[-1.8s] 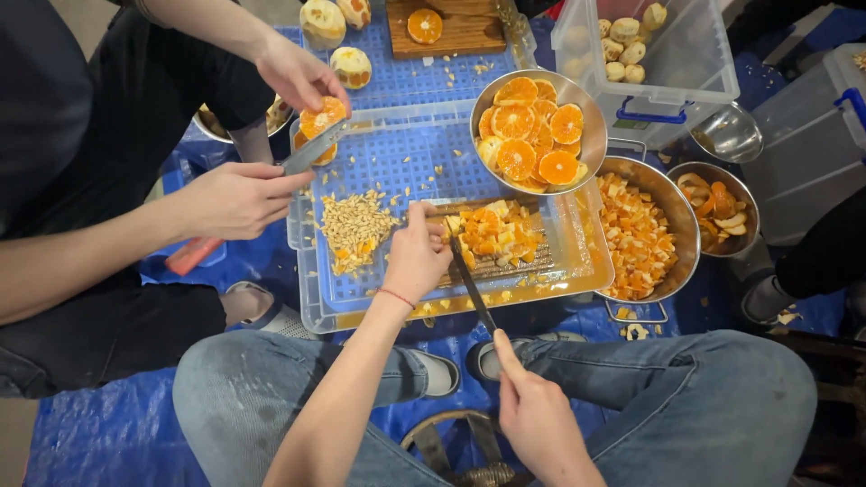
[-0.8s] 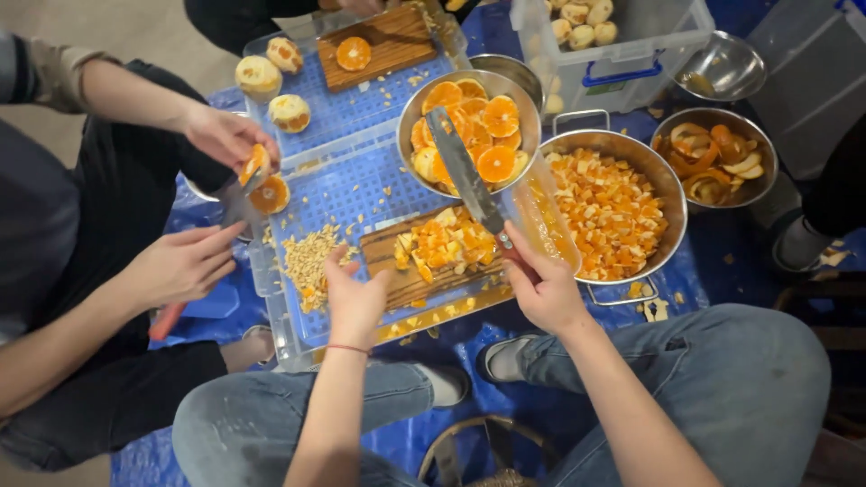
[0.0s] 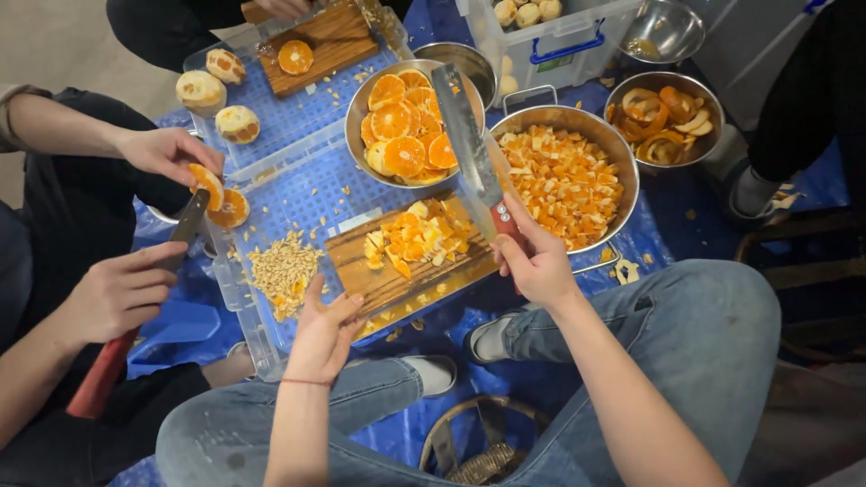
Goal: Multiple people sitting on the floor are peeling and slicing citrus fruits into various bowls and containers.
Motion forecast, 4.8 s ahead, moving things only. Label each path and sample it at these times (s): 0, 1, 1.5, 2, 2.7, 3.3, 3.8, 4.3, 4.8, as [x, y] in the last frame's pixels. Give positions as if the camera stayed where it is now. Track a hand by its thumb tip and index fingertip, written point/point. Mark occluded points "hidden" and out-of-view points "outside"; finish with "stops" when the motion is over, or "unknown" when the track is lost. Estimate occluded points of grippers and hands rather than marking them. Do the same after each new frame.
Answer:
red-handled knife: [487, 189] [591, 224] [610, 214] [606, 221] [623, 218] [580, 205] [582, 216] [593, 217] [605, 215]
wooden cutting board: [410, 254] [512, 200] [515, 200] [366, 266] [373, 245] [391, 237] [402, 243] [402, 238] [409, 233]
pile of chopped orange: [419, 237] [563, 175] hidden hidden hidden hidden hidden hidden hidden
left hand: [360, 299]/[316, 282] [523, 218]/[450, 220] [491, 232]/[418, 226] [312, 336]/[277, 307] [327, 287]/[269, 275] [350, 281]/[292, 258] [361, 291]/[306, 260] [359, 286]/[309, 253] [389, 276]/[344, 198]
right hand: [498, 238]/[504, 195] [628, 253]/[616, 222] [627, 234]/[627, 215] [616, 246]/[613, 231] [638, 231]/[630, 224] [587, 230]/[584, 211] [595, 239]/[584, 228] [605, 238]/[595, 224] [616, 241]/[611, 222]

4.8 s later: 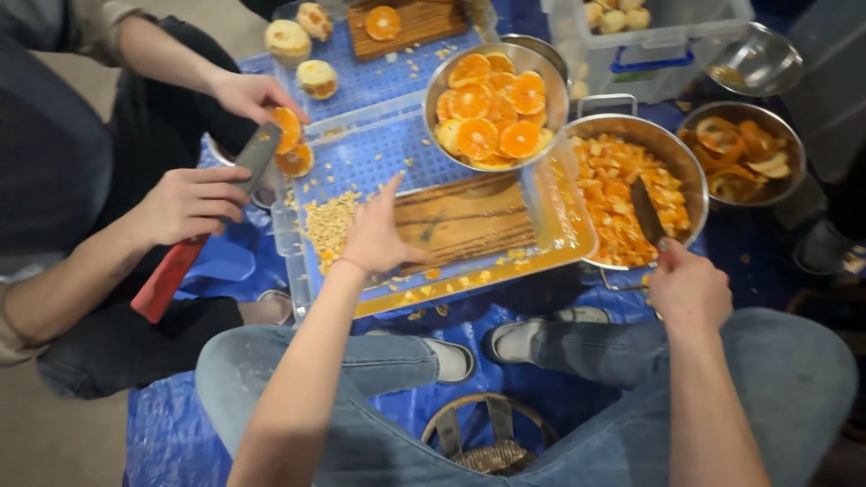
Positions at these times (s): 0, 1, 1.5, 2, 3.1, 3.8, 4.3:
red-handled knife: [658, 237] [634, 255] [626, 253] [622, 258] [473, 235] [631, 288] [592, 292]
wooden cutting board: [457, 221] [451, 215] [459, 214] [457, 183] [458, 184] [461, 210] [426, 249]
left hand: [429, 260]/[398, 174] [410, 271]/[447, 182] [413, 264]/[456, 182] [403, 183]/[413, 143] [413, 200]/[416, 152] [431, 249]/[448, 202] [392, 293]/[402, 200]
right hand: [666, 265]/[662, 246] [647, 296]/[656, 272] [641, 299]/[651, 272] [642, 307]/[655, 282] [508, 253]/[496, 241] [690, 328]/[696, 293] [637, 330]/[626, 305]

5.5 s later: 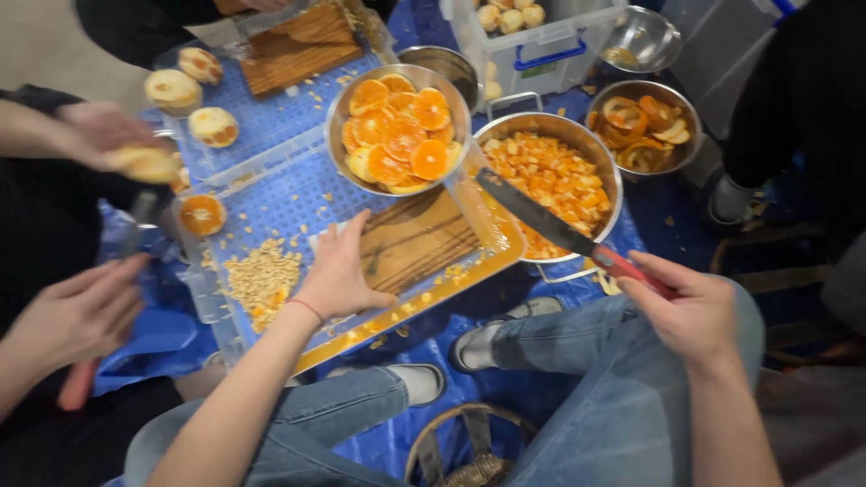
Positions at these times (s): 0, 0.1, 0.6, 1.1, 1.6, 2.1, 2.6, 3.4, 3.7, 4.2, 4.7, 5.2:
red-handled knife: [579, 243] [584, 239] [645, 211] [629, 207] [583, 262] [479, 288] [434, 304] [436, 306] [435, 300] [420, 307] [415, 299] [399, 293]
wooden cutting board: [413, 239] [409, 240] [394, 239] stops
pale peeled citrus end piece: hidden hidden hidden hidden [361, 155] [369, 253] [373, 252] [373, 257] [375, 253] [376, 252] [379, 251] [380, 244]
left hand: [391, 300]/[366, 213] [394, 296]/[373, 215] [442, 196]/[438, 190] [357, 156]/[337, 114] [360, 172]/[351, 121] [371, 267]/[356, 236] [379, 266]/[370, 243] [390, 267]/[376, 240] [392, 263]/[379, 238] [366, 273]/[358, 250] [366, 268]/[361, 255] [362, 258]/[358, 250]
right hand: [626, 287]/[638, 256] [627, 282]/[642, 252] [669, 270]/[680, 236] [657, 266]/[666, 231] [601, 324]/[580, 281] [509, 356]/[497, 294] [465, 375]/[446, 324] [467, 372]/[451, 323] [468, 367]/[451, 317] [451, 376]/[433, 331] [440, 365]/[427, 319] [422, 352]/[411, 311]

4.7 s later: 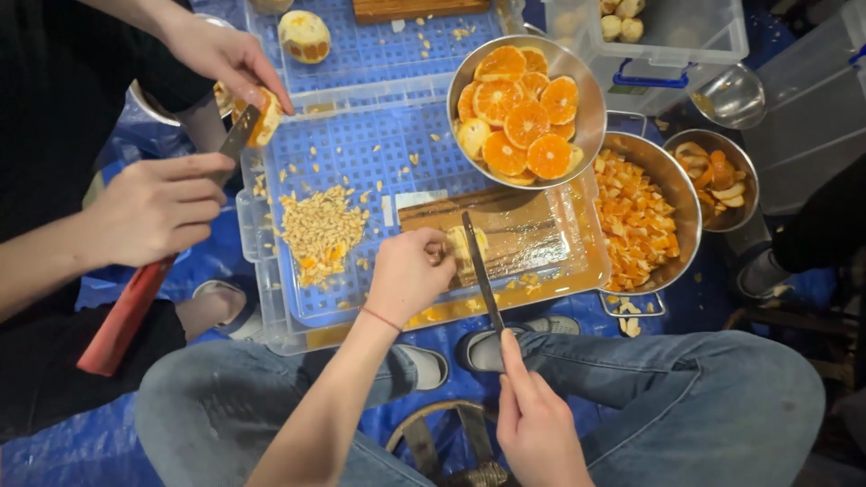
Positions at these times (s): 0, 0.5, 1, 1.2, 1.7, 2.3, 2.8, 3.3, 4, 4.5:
red-handled knife: [494, 311] [482, 301] [521, 315] [511, 315] [511, 300] [513, 304] [507, 312] [490, 286] [493, 305] [485, 295]
left hand: [447, 262]/[442, 246] [448, 251]/[443, 239] [471, 282]/[460, 219] [444, 281]/[445, 252] [458, 259]/[463, 249] [450, 273]/[444, 229] [465, 264]/[452, 218] [463, 262]/[455, 231] [454, 260]/[450, 238] [454, 262]/[447, 241]
right hand: [505, 389]/[505, 338] [491, 370]/[492, 324] [534, 390]/[532, 339] [527, 390]/[524, 339] [526, 370]/[522, 320] [526, 380]/[524, 329] [525, 390]/[521, 338] [503, 348]/[500, 296] [515, 384]/[506, 330] [506, 364]/[497, 313]

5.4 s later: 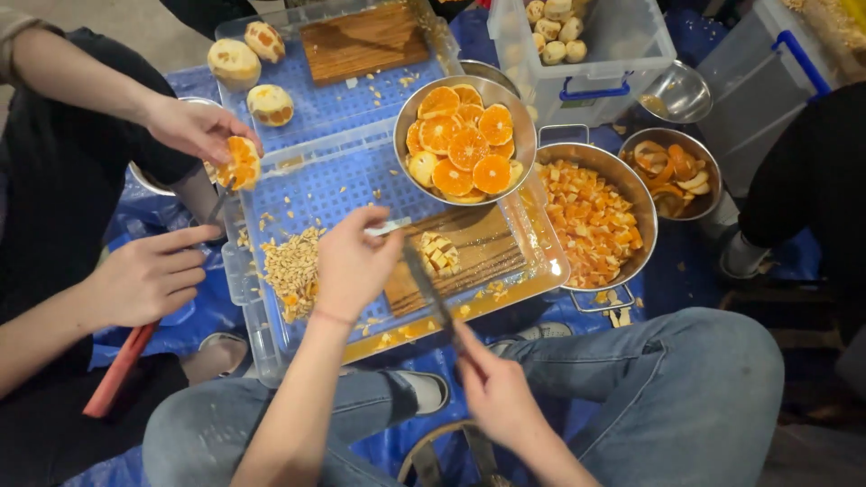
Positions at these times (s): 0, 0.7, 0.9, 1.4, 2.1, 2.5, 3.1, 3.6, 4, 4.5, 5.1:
red-handled knife: [447, 322] [436, 322] [434, 322] [453, 323] [436, 308] [493, 314] [444, 298] [438, 304] [446, 310] [442, 288] [448, 297]
pale peeled citrus end piece: hidden [484, 188] [457, 207] [396, 263] [415, 259] [437, 258] [417, 261] [420, 249] [424, 250] [426, 247] [428, 243]
left hand: [395, 238]/[385, 215] [467, 201]/[478, 185] [443, 232]/[452, 205] [400, 274]/[391, 244] [397, 273]/[385, 241] [437, 261]/[417, 219] [417, 280]/[399, 236] [404, 277]/[396, 235] [410, 274]/[399, 239] [414, 264]/[402, 226] [415, 260]/[401, 216]

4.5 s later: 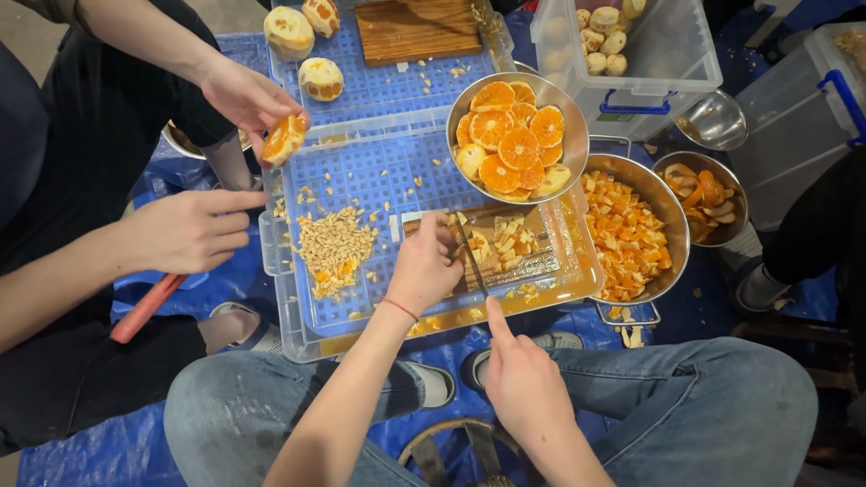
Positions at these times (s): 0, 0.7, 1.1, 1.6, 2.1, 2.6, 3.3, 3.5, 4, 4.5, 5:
red-handled knife: [483, 288] [486, 298] [484, 288] [481, 289] [492, 300] [484, 310] [508, 306] [511, 304] [483, 301] [482, 309] [481, 320]
pale peeled citrus end piece: [472, 245] [474, 241] [491, 242] stops
round orange slice: [499, 174] [499, 174] [499, 174] [499, 174] [499, 174] [499, 174] [512, 177] [461, 243] [443, 251] [454, 250] [452, 255]
left hand: [455, 261]/[448, 222] [456, 257]/[447, 212] [457, 254]/[446, 211] [458, 254]/[447, 214] [432, 262]/[417, 209] [483, 194]/[477, 170] [499, 185]/[495, 142] [451, 246]/[429, 209] [450, 275]/[439, 214] [446, 278]/[432, 219] [442, 276]/[425, 216]
right hand: [495, 352]/[494, 301] [497, 364]/[495, 316] [496, 352]/[493, 301] [491, 348]/[489, 301] [504, 371]/[500, 322] [501, 367]/[497, 318] [520, 367]/[519, 318] [520, 364]/[519, 316] [497, 366]/[492, 316] [496, 378]/[490, 331] [493, 384]/[488, 337]

